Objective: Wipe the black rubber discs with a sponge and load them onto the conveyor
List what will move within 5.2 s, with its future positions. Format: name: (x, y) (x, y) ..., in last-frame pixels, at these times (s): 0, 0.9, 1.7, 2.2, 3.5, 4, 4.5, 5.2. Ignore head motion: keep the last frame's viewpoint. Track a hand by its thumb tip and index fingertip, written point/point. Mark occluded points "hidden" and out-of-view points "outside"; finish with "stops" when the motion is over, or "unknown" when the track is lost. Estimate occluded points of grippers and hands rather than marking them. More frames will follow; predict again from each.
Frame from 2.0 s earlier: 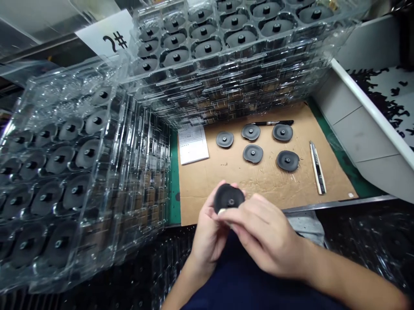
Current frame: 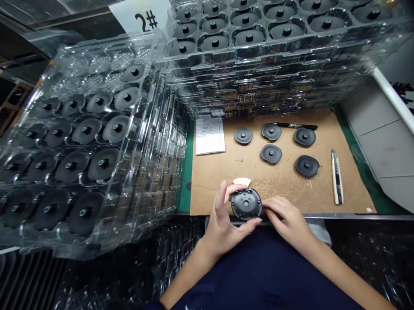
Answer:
black rubber disc: (246, 204) (261, 221) (269, 200) (115, 118) (104, 74) stops
black rubber disc: hidden hidden hidden hidden hidden hidden (296, 173) (229, 198)
left hand: (254, 222)/(229, 181) (277, 248)/(243, 179) (267, 204)/(266, 199) (72, 108)/(82, 104) unknown
right hand: (267, 208)/(257, 208) (277, 231)/(275, 222) (284, 209)/(276, 205) (269, 193)/(260, 192) (402, 103)/(371, 106) unknown

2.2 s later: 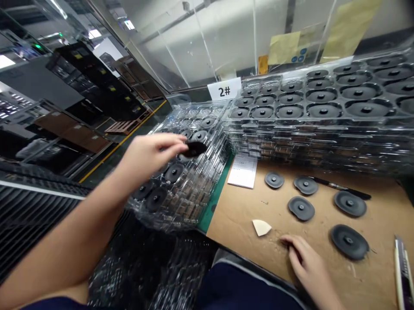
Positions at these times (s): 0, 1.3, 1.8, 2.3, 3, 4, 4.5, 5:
black rubber disc: (193, 148) (194, 119) stops
cream wedge sponge: (261, 227) (261, 227) (261, 227) (261, 227) (261, 227) (241, 222) (279, 242) hidden
black rubber disc: hidden hidden hidden (301, 228) (244, 228) (248, 221) (267, 235) hidden
right hand: (291, 248)/(281, 242) outside unknown

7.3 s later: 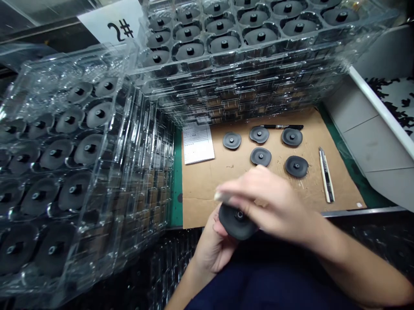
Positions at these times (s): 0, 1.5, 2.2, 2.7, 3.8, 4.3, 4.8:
cream wedge sponge: (221, 196) (275, 201) (234, 220) (231, 219) (220, 212) (262, 206) (216, 226)
black rubber disc: (238, 219) (236, 213) (237, 211) (238, 219) (242, 230) (232, 224) (239, 244)
left hand: (227, 219)/(238, 190) (220, 220)/(232, 190) (237, 217)/(233, 191) (234, 220)/(235, 192) (230, 228)/(241, 211) (206, 221)/(234, 202) (231, 229)/(244, 213)
right hand: (238, 199)/(222, 195) (278, 202)/(269, 190) (249, 230)/(231, 222) (257, 233)/(241, 215) (242, 214)/(225, 211) (258, 206)/(250, 203) (243, 238)/(223, 234)

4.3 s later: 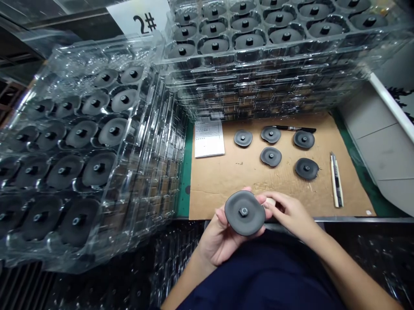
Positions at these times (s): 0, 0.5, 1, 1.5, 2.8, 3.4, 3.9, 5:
cream wedge sponge: (270, 202) (236, 212) (237, 220) (263, 193) hidden (286, 191) hidden (245, 201)
black rubber disc: (245, 213) (251, 231) (250, 206) (244, 203) (252, 214) (253, 216) hidden (243, 207)
left hand: (219, 208)/(246, 193) (245, 216)/(256, 204) (247, 212)/(247, 201) (228, 206)/(241, 184) (237, 212)/(251, 193) (241, 220)/(255, 196) unknown
right hand: (266, 202)/(258, 199) (259, 224)/(239, 219) (255, 222)/(233, 215) (264, 191)/(256, 187) (263, 196)/(245, 195) (285, 200)/(274, 186) (263, 205)/(245, 203) (271, 211)/(252, 201)

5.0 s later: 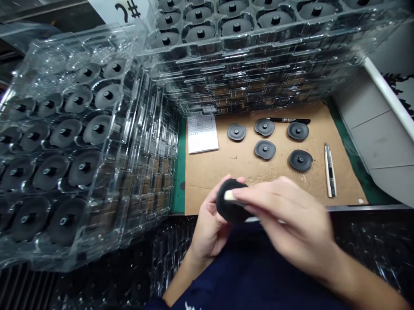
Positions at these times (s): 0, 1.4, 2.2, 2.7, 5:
cream wedge sponge: (231, 195) (231, 208) (248, 188) stops
black rubber disc: (233, 201) (242, 197) (228, 198) (245, 205) hidden
left hand: (232, 209)/(227, 179) (246, 205)/(238, 180) (211, 199)/(226, 177) (255, 223)/(231, 186) unknown
right hand: (259, 205)/(240, 196) (254, 221)/(235, 209) (258, 188)/(249, 182) (265, 211)/(255, 198) (252, 120)/(236, 127)

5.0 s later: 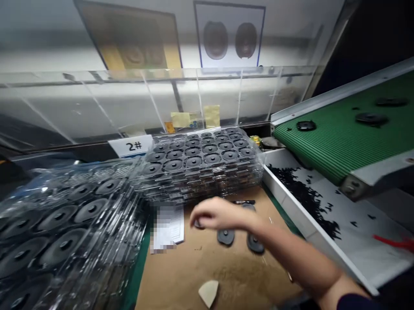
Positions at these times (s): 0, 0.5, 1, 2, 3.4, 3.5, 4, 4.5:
cream wedge sponge: (208, 293) (208, 293) (208, 293) (207, 301) (196, 275) (195, 275) (181, 297) (206, 255)
black rubber disc: (306, 126) (305, 126) (257, 136) (171, 301) (183, 288) stops
right hand: (203, 220)/(193, 227) (297, 107)/(297, 113) (269, 126)/(256, 140) (209, 309)/(206, 286) (201, 273)/(197, 270) (200, 278)/(194, 276) (189, 284)/(182, 288) (205, 257)/(202, 255)

